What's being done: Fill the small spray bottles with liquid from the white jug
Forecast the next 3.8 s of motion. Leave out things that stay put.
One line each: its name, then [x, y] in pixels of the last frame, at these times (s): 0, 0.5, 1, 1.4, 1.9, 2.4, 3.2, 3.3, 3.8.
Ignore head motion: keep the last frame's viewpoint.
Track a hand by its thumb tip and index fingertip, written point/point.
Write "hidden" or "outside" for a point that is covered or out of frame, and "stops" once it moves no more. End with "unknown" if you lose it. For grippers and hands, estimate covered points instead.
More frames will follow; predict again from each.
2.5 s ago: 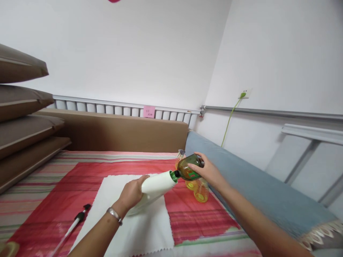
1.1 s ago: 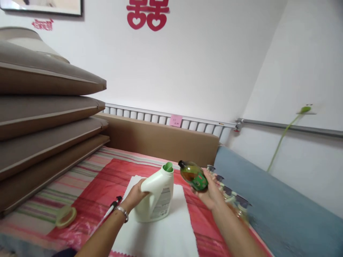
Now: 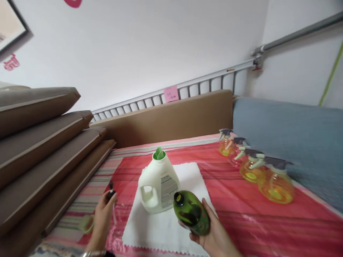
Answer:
dark green bottle: [191, 212] [194, 215] [195, 217] [188, 216] [189, 218] [188, 221] [185, 221] [186, 220] [184, 224]
black pump head with tube: [110, 193] [137, 182] [176, 198] [163, 191] [158, 197] [163, 204] [157, 204] stops
left hand: [118, 193]/[117, 191] [139, 186]/[137, 173] [184, 206]/[181, 193] [169, 199]/[169, 189] [166, 203]/[161, 192] [172, 211]/[166, 197] [167, 212]/[161, 196] [166, 211]/[160, 194] [163, 211]/[160, 198]
right hand: [198, 199]/[188, 202] [202, 202]/[190, 205] [203, 202]/[189, 203] [208, 228]/[189, 211] [209, 211]/[193, 197] [202, 223]/[184, 215] [205, 215]/[185, 208] [204, 229]/[187, 202] [202, 220]/[180, 218]

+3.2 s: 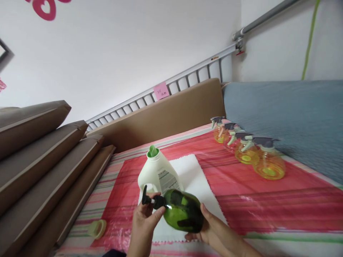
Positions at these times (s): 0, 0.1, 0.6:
right hand: [200, 203]/[183, 200] [200, 216]/[184, 194] [198, 208]/[179, 210]

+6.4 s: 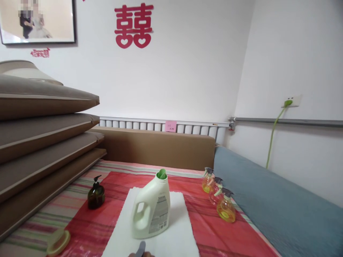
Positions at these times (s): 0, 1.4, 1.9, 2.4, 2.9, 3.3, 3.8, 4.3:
white jug with green spout: [153, 209] [153, 209] [154, 206] [159, 204] [165, 213] stops
ribbed yellow spray bottle: hidden hidden hidden [215, 234] [222, 201] [221, 198] [219, 188] [212, 182]
grey and pale green spray head: hidden [74, 205] [132, 199] [142, 202] [150, 203] [153, 205] stops

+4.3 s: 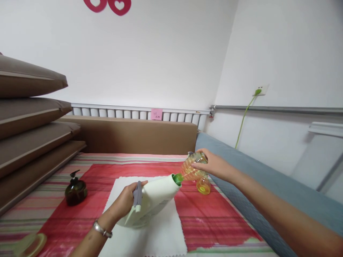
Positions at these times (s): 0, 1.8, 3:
white jug with green spout: [153, 201] [127, 198] [127, 198]
ribbed yellow spray bottle: [194, 165] hidden outside
grey and pale green spray head: [137, 196] [29, 210] [80, 226]
left hand: [142, 195]/[148, 181] [61, 190]/[72, 175] [105, 210]/[118, 212]

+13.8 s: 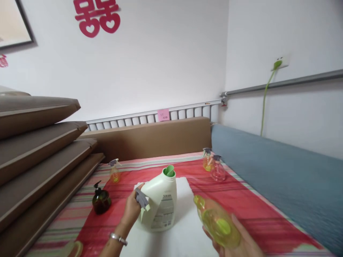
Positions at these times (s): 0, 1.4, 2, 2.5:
white jug with green spout: [160, 203] [176, 202] [174, 202] [161, 205]
round yellow spray bottle: hidden [222, 172] [201, 166] [172, 161]
grey and pale green spray head: [142, 198] [163, 196] [159, 198] [143, 204]
left hand: [146, 198]/[145, 185] [158, 194]/[167, 181] [154, 197]/[163, 182] [141, 204]/[148, 190]

